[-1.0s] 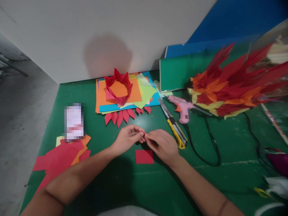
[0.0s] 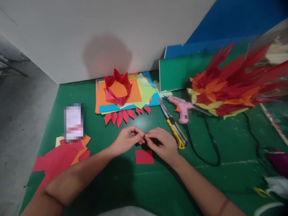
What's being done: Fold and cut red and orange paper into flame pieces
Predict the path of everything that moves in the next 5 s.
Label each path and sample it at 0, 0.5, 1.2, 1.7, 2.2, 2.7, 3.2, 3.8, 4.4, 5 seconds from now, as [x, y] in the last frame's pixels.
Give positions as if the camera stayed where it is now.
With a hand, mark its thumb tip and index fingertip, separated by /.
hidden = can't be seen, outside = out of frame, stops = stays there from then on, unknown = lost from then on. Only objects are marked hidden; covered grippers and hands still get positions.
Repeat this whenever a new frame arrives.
small folded red paper petal: [144, 137] [144, 138] [144, 136] [145, 138] [145, 137] [149, 134] [149, 132] [148, 131] [145, 131] [142, 136]
left hand: [148, 134]/[142, 136] [148, 135]/[142, 137] [144, 130]/[141, 134] [146, 133]/[140, 137] [146, 134]/[142, 133] [146, 133]/[142, 134] [143, 136]/[142, 137] [143, 135]/[142, 135] [142, 136]/[144, 137] [140, 136]/[141, 135]
right hand: [147, 137]/[145, 139] [147, 135]/[147, 138] [146, 133]/[146, 137] [146, 133]/[146, 138] [146, 133]/[147, 137] [148, 134]/[150, 129] [148, 134]/[150, 128] [148, 135]/[151, 131] [145, 135]/[143, 136] [145, 136]/[143, 139]

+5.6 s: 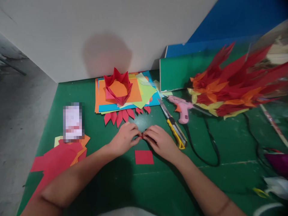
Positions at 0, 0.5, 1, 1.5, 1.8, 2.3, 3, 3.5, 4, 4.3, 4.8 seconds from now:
left hand: [142, 137]/[141, 137] [141, 136]/[140, 138] [142, 137]/[140, 138] [141, 136]/[140, 138] [140, 135]/[138, 137] [140, 135]/[138, 136] [139, 135]/[139, 137] [140, 142]/[142, 139] [140, 142]/[141, 140] [140, 142]/[141, 143] [143, 139]/[138, 140]

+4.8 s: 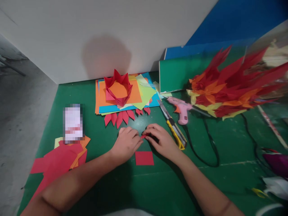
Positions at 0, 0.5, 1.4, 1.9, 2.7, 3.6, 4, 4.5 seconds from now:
small folded red paper petal: [144, 137] [144, 137] [143, 136] [143, 136] [153, 111] [150, 111] stops
red paper square: [144, 158] [144, 158] [144, 158] [144, 158] [146, 158] [138, 141] [138, 139] [138, 137]
left hand: [143, 140]/[138, 141] [141, 138]/[139, 140] [141, 138]/[141, 138] [141, 134]/[141, 138] [152, 165]/[151, 152] [141, 133]/[135, 131] [137, 132]/[140, 132] [137, 135]/[139, 133]
right hand: [147, 135]/[144, 136] [148, 135]/[143, 137] [146, 136]/[144, 138] [146, 134]/[145, 136] [155, 112]/[151, 114] [145, 135]/[145, 134] [143, 141]/[146, 144] [143, 139]/[139, 137]

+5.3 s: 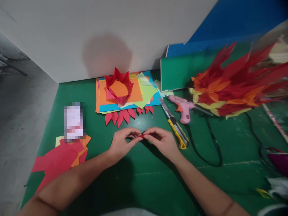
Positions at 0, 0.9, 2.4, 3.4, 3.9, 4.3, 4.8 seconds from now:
red paper square: [141, 137] [141, 139] [145, 135] [143, 137] [151, 132] [146, 135] [145, 135]
left hand: [144, 137]/[141, 135] [141, 136]/[144, 139] [143, 137]/[138, 133] [140, 137]/[149, 140] [138, 138]/[143, 141] [141, 136]/[136, 132] [137, 134]/[140, 137]
right hand: [144, 136]/[145, 136] [145, 133]/[146, 134] [143, 135]/[145, 139] [146, 132]/[147, 137] [159, 127]/[159, 130] [151, 130]/[151, 133] [155, 128]/[153, 132]

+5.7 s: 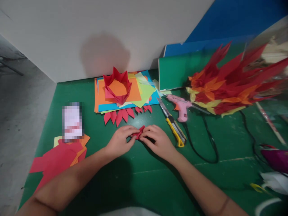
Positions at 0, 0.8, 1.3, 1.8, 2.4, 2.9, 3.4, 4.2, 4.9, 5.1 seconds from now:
red paper square: [139, 133] [140, 133] [140, 133] [140, 131] [140, 131] [140, 132] [140, 132] [141, 133] [145, 140] [144, 140]
left hand: [136, 135]/[142, 134] [135, 134]/[141, 132] [137, 133]/[142, 134] [136, 134]/[142, 134] [135, 135]/[141, 133] [135, 135]/[142, 133] [137, 135]/[141, 133] [133, 143]/[139, 133] stops
right hand: [141, 136]/[140, 139] [141, 140]/[140, 139] [141, 137]/[142, 140] [141, 136]/[143, 138] [140, 136]/[143, 138] [142, 140]/[139, 140] [142, 140]/[139, 139] [145, 136]/[141, 137] [146, 132]/[142, 132] [146, 132]/[143, 134]

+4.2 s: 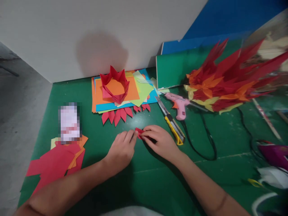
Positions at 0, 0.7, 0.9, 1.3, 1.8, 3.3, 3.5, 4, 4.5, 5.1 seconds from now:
red paper square: [140, 133] [143, 139] stops
left hand: [132, 142]/[137, 132] [132, 142]/[138, 138] [133, 141]/[140, 137] [134, 141]/[139, 138] [133, 141]/[138, 138] [134, 140]/[140, 137] [133, 140]/[140, 135] stops

